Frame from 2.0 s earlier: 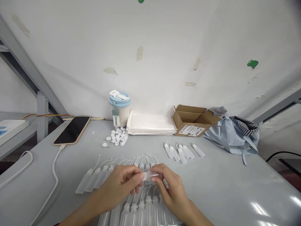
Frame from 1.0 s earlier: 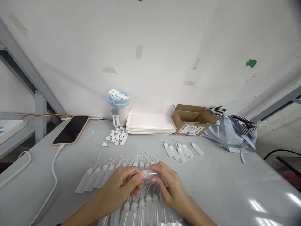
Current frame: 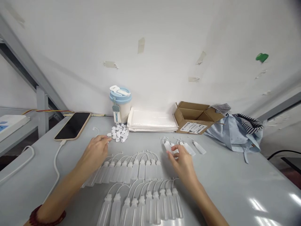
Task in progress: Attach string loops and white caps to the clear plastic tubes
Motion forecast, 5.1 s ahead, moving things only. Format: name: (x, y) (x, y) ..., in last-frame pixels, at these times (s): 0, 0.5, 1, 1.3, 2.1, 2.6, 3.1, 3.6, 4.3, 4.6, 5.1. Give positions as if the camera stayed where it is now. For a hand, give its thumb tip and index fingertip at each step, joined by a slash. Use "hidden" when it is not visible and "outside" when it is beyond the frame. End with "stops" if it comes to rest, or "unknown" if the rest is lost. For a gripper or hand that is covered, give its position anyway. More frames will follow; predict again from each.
clear plastic tube with string loop: (168, 148) (161, 151) stops
clear plastic tube with string loop: (159, 170) (160, 171) (161, 168) (157, 167) (152, 173) (152, 173) (151, 172) (150, 173) (151, 175) (151, 176) (183, 150)
small white cap: (107, 140) (110, 144) (130, 155) (139, 165) (145, 171) (146, 172) (145, 171) (144, 172) (144, 175) (145, 176) (162, 157)
left hand: (106, 142)/(111, 140) (112, 144)/(113, 143) (133, 155)/(130, 154) (141, 163)/(139, 163) (144, 172)/(144, 166) (146, 172)/(145, 178) (146, 171)/(142, 183) (144, 174)/(147, 178) (143, 178)/(146, 180) (143, 179)/(143, 184) (120, 144)/(124, 144)
right hand: (168, 150)/(172, 153) (161, 165)/(164, 171) (162, 165)/(168, 171) (158, 168)/(161, 171) (153, 177)/(147, 175) (154, 174)/(147, 171) (152, 176)/(148, 170) (156, 172)/(149, 176) (153, 172)/(149, 180) (152, 167)/(156, 181) (180, 148)/(177, 143)

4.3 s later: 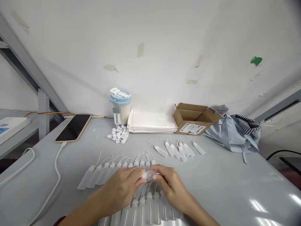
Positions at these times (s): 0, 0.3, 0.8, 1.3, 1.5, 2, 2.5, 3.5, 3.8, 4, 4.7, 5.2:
clear plastic tube with string loop: (150, 175) (151, 177) (182, 151) (176, 151) (177, 152) (175, 156) stops
clear plastic tube with string loop: (178, 204) (178, 204) (178, 204) (178, 204) (178, 204) (178, 204) (177, 203) (151, 164) (149, 168) (149, 170) (148, 168) (148, 171)
small white cap: (144, 175) (145, 177) (162, 158) (172, 146) (172, 146) (172, 150) stops
small white cap: hidden hidden hidden (122, 143) (122, 143) (125, 147) (129, 152) (138, 161) (140, 162) (140, 162) (142, 166) (141, 168)
left hand: (143, 179)/(146, 181) (143, 179)/(143, 184) (120, 145)/(124, 145) (117, 148)/(126, 146) (118, 148)/(126, 148) (122, 149)/(126, 150) (132, 152)/(132, 148) (140, 161)/(140, 160) (139, 163)/(137, 161) (139, 164)/(138, 161) (143, 163)/(143, 173) (142, 164)/(140, 177)
right hand: (153, 173)/(148, 180) (152, 168)/(156, 182) (179, 149)/(176, 144) (174, 154)/(172, 151) (175, 154)/(174, 150) (180, 173)/(183, 183) (179, 201)/(182, 210) (148, 165)/(148, 162) (145, 169)/(145, 167) (146, 171)/(146, 167) (153, 169)/(148, 164) (148, 173)/(144, 166)

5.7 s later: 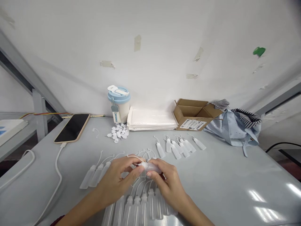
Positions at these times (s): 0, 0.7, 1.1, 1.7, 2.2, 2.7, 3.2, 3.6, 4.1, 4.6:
clear plastic tube with string loop: (151, 168) (150, 169) (150, 169) (149, 171) (158, 157) (188, 146) (183, 149) (187, 149) stops
clear plastic tube with string loop: (172, 201) (172, 201) (172, 201) (172, 201) (172, 201) (172, 201) (172, 201) (171, 200) (181, 187) (152, 161)
small white cap: (143, 165) (144, 168) (143, 167) (143, 169) (154, 152) (182, 141) hidden hidden hidden hidden
small white cap: (116, 141) (116, 141) (116, 141) (116, 141) (118, 144) (119, 147) (121, 150) (128, 150) (136, 160) (139, 162)
left hand: (143, 166)/(146, 168) (144, 172)/(145, 177) (142, 164)/(138, 178) (141, 169)/(142, 175) (121, 147)/(127, 143) (113, 148)/(122, 144) (119, 149)/(124, 151) (128, 151)/(130, 148) (136, 161)/(138, 160) (142, 162)/(146, 162)
right hand: (149, 169)/(145, 169) (150, 166)/(157, 182) (148, 171)/(146, 176) (147, 170)/(158, 184) (158, 156)/(164, 170) (178, 148)/(176, 142) (178, 147)/(177, 147) (174, 191)/(175, 195) (176, 183)/(175, 187) (149, 161)/(144, 158)

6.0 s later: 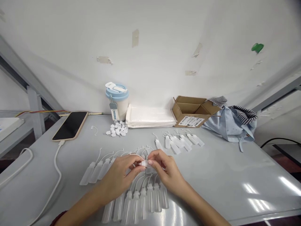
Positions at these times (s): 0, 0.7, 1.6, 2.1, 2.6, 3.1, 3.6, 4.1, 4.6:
clear plastic tube with string loop: (150, 164) (150, 165) (149, 164) (148, 164) (150, 162) (169, 145) stops
clear plastic tube with string loop: (164, 196) (164, 196) (164, 196) (164, 196) (164, 196) (164, 196) (164, 196) (168, 184) (168, 182)
small white cap: (143, 163) (143, 164) (143, 164) (141, 163) (145, 161) (166, 140) stops
small white cap: hidden hidden hidden hidden hidden (124, 134) (125, 140) (136, 154) (137, 156)
left hand: (143, 164)/(144, 168) (143, 165)/(146, 166) (142, 167)/(142, 173) (143, 164)/(135, 182) (142, 163)/(144, 162) (121, 141)/(128, 139) (126, 142)/(128, 140) (137, 155)/(138, 153) (138, 159)/(139, 156)
right hand: (150, 160)/(149, 162) (150, 161)/(149, 159) (153, 158)/(149, 166) (149, 165)/(144, 166) (152, 155)/(156, 167) (166, 143)/(164, 141) (168, 191)/(177, 200) (169, 187)/(172, 185) (167, 183)/(162, 176)

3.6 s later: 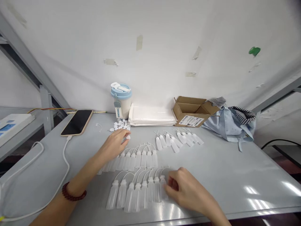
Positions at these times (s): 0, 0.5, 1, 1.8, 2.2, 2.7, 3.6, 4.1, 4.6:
clear plastic tube with string loop: (164, 188) (168, 178) (167, 176) (172, 174) (156, 158) (148, 155) (151, 158) (151, 157) (149, 151)
small white cap: (128, 137) (138, 149) (139, 151) (143, 156) (145, 158) (142, 155) (146, 159) (146, 158) (143, 152)
left hand: (129, 138)/(131, 136) (139, 150)/(140, 148) (140, 153)/(141, 151) (144, 158)/(145, 156) (146, 157)/(149, 158) (143, 154)/(145, 159) (146, 160)/(149, 163) (146, 159)/(148, 167) (144, 151)/(142, 164)
right hand: (167, 184)/(176, 192) (169, 181)/(171, 179) (167, 177)/(162, 171) (171, 173)/(164, 170) (155, 158)/(152, 155) (147, 152)/(145, 153) (148, 152)/(152, 158) (149, 150)/(153, 156) (153, 154)/(148, 151)

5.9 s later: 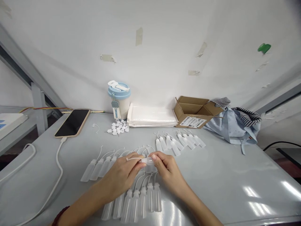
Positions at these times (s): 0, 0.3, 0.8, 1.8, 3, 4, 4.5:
clear plastic tube with string loop: (149, 161) (160, 148) (174, 142) (181, 144) stops
clear plastic tube with string loop: (158, 198) (158, 198) (158, 198) (158, 195) (150, 170) (150, 167) (150, 165)
small white cap: (143, 161) (156, 142) hidden hidden hidden hidden hidden
small white cap: hidden hidden (122, 132) (139, 157) (140, 153) (143, 159) (144, 159)
left hand: (142, 162)/(145, 165) (125, 139)/(128, 137) (121, 136)/(126, 136) (142, 158)/(139, 157) (141, 152)/(142, 158) (143, 158)/(146, 160) (145, 159)/(146, 162)
right hand: (152, 154)/(151, 166) (163, 143)/(160, 154) (170, 140)/(169, 138) (159, 196)/(160, 188) (153, 167)/(147, 160) (151, 160)/(148, 159) (147, 167)/(146, 164)

